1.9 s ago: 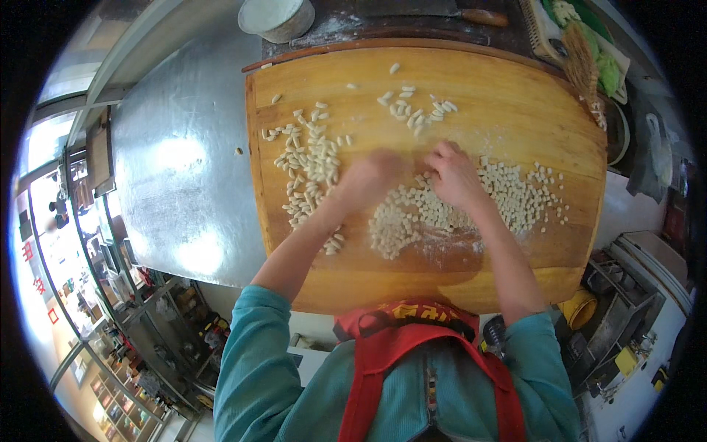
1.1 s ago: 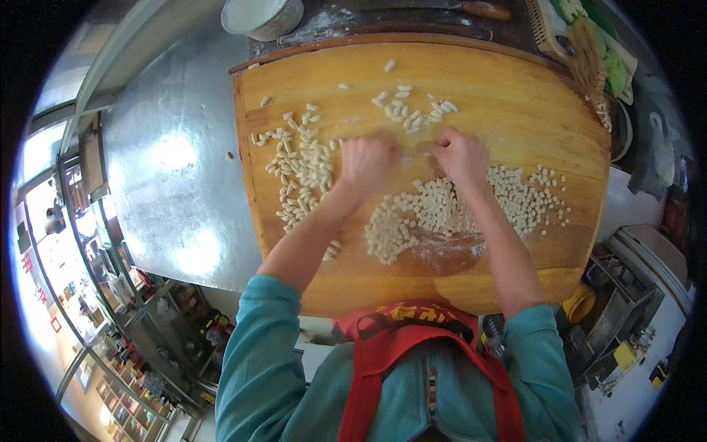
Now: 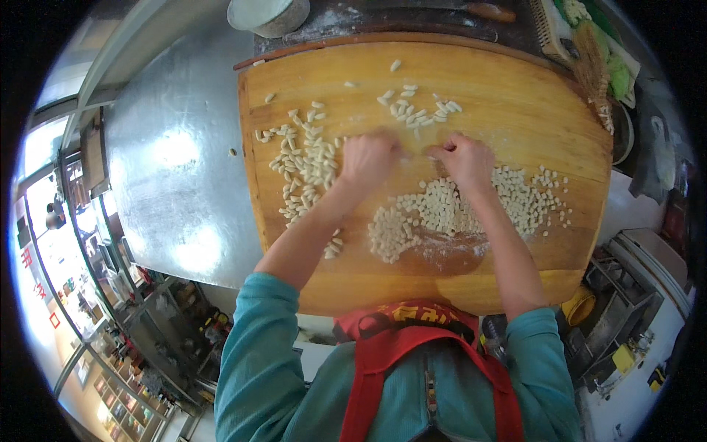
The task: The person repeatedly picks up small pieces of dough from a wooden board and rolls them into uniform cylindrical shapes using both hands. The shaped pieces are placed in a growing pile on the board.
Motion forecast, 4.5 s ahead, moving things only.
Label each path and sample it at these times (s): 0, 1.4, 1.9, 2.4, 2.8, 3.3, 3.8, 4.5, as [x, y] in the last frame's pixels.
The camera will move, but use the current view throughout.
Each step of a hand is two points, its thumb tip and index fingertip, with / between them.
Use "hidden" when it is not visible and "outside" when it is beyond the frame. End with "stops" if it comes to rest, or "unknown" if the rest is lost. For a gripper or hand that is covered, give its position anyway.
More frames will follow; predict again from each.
left hand: [407, 153]/[391, 150] [401, 141]/[389, 138] [403, 177]/[400, 169] [398, 140]/[388, 137] [407, 194]/[409, 182] [398, 182]/[391, 174] [411, 167]/[395, 160] [405, 179]/[407, 170]
right hand: [427, 150]/[447, 152] [426, 137]/[443, 149] [431, 169]/[432, 166] [432, 168]/[434, 161] [429, 162]/[440, 163] [420, 173]/[431, 171] [433, 174]/[434, 167] [431, 138]/[447, 146]

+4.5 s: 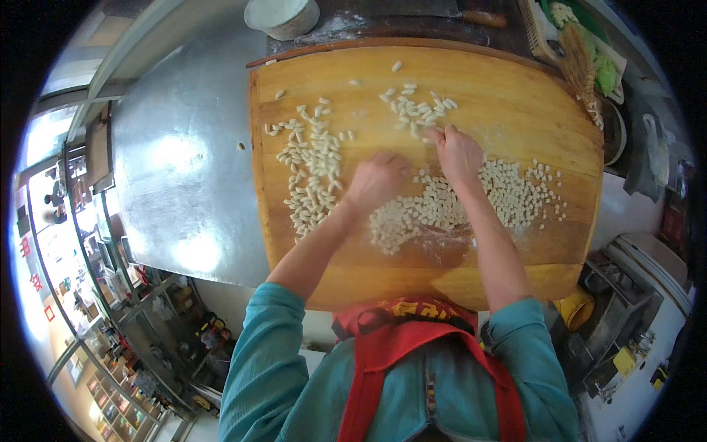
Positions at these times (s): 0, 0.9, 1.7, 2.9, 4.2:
left hand: [405, 174]/[407, 166] [410, 182]/[412, 170] [386, 164]/[384, 155] [395, 155]/[382, 152] [394, 161]/[384, 161]
right hand: [430, 137]/[445, 144] [428, 184]/[429, 182] [409, 164]/[418, 167] [424, 187]/[428, 184] [425, 185]/[429, 182]

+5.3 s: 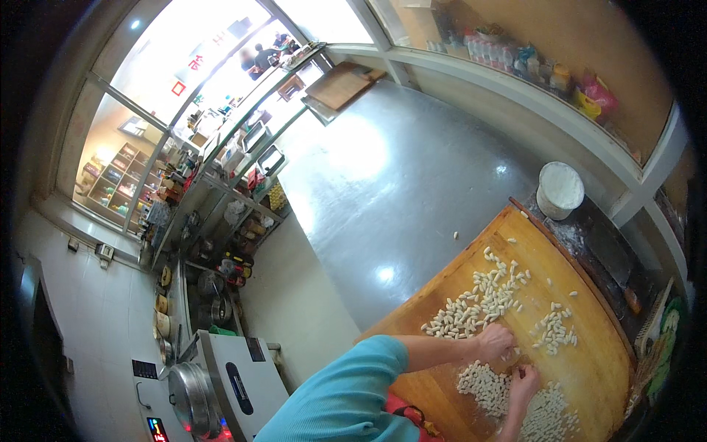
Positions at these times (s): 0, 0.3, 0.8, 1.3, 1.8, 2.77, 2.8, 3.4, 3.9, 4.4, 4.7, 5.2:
left hand: [502, 353]/[501, 348] [513, 352]/[513, 346] [496, 375]/[499, 373] [504, 368]/[504, 362] [496, 365]/[503, 358] [506, 358]/[507, 350] [507, 358]/[506, 349] [488, 357]/[494, 355] [497, 365]/[498, 357] [512, 328]/[508, 321] [518, 336]/[524, 332] [501, 359]/[509, 351]
right hand: [515, 371]/[519, 370] [517, 372]/[522, 371] [533, 356]/[534, 364] [504, 378]/[513, 375] [520, 369]/[520, 368] [512, 367]/[517, 370] [513, 366]/[518, 370] [516, 363]/[515, 365] [514, 370]/[517, 367] [510, 358]/[513, 360] [527, 363]/[528, 363] [525, 362]/[529, 370]

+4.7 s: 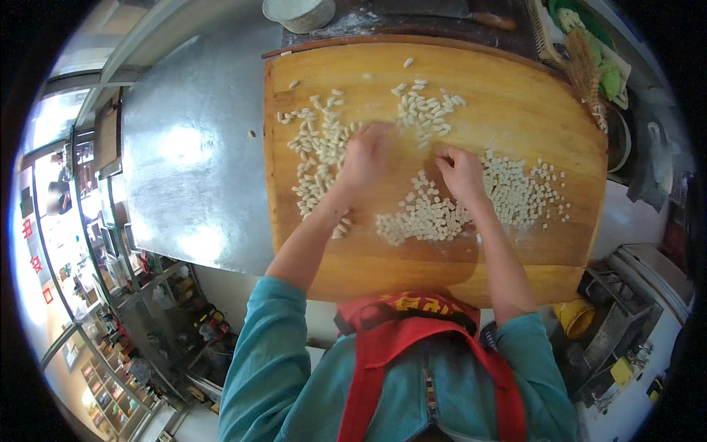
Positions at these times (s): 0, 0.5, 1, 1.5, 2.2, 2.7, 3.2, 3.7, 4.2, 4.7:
small dough piece: hidden hidden hidden hidden hidden [432, 177] [433, 159] [433, 159] hidden hidden
left hand: [393, 149]/[396, 140] [404, 181]/[404, 168] [405, 168]/[389, 168] [405, 152]/[404, 153] [406, 175]/[399, 170] [414, 191]/[408, 182] [406, 192]/[408, 182] [404, 191]/[398, 185] [402, 163]/[392, 163] [404, 198]/[403, 192]
right hand: [436, 161]/[438, 159] [434, 161]/[447, 164] [430, 151]/[439, 156] [436, 170]/[441, 165] [424, 164]/[430, 167] [431, 172]/[435, 170] [430, 157]/[441, 161] [428, 179]/[433, 176] [433, 154]/[444, 162] [421, 181]/[425, 176]

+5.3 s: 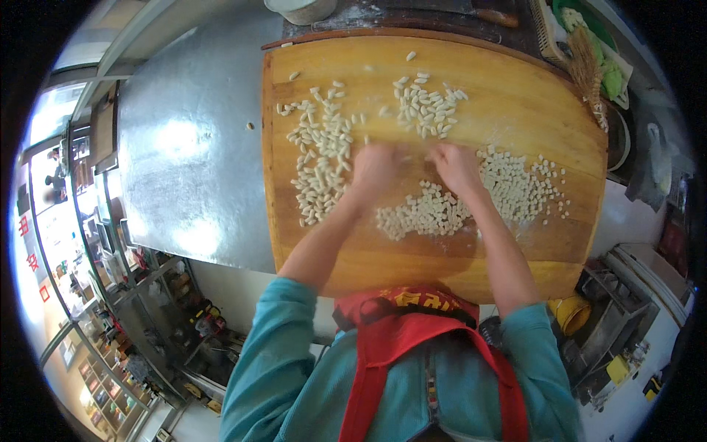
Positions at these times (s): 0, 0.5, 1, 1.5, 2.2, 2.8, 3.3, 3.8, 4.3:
small dough piece: hidden [432, 183] [433, 165] hidden hidden hidden hidden hidden hidden
small dough piece: hidden hidden hidden hidden hidden [424, 183] [423, 163] stops
left hand: [405, 157]/[398, 157] [399, 186]/[396, 179] [405, 165]/[390, 162] [407, 198]/[414, 186] [408, 158]/[399, 157] [400, 201]/[403, 187] [400, 195]/[399, 182] [400, 193]/[395, 185] [398, 161]/[388, 163]
right hand: [428, 152]/[437, 157] [433, 186]/[435, 183] [433, 159]/[451, 165] [434, 183]/[433, 176] [434, 177]/[439, 175] [419, 177]/[426, 178] [427, 157]/[441, 166] [416, 189]/[420, 184] [420, 161]/[432, 167]

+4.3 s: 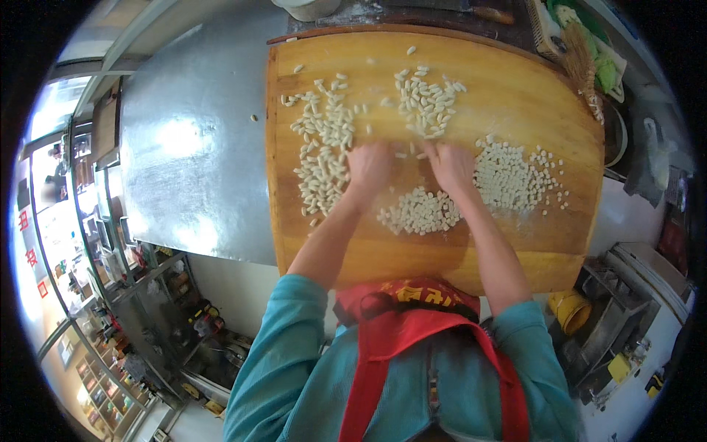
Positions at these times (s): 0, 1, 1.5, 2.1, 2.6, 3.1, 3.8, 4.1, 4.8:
small dough piece: hidden hidden hidden hidden hidden hidden [424, 180] [425, 161] hidden
left hand: [399, 153]/[388, 154] [387, 186]/[391, 178] [400, 195]/[398, 187] [403, 163]/[386, 163] [406, 192]/[407, 183] [399, 185]/[394, 176] [383, 207]/[390, 200] [400, 193]/[403, 185] [400, 169]/[388, 165]
right hand: [420, 152]/[432, 159] [420, 179]/[424, 174] [413, 162]/[424, 165] [430, 186]/[428, 182] [428, 170]/[433, 174] [410, 177]/[418, 170] [423, 177]/[431, 174] [425, 154]/[439, 160] [409, 204]/[410, 197]

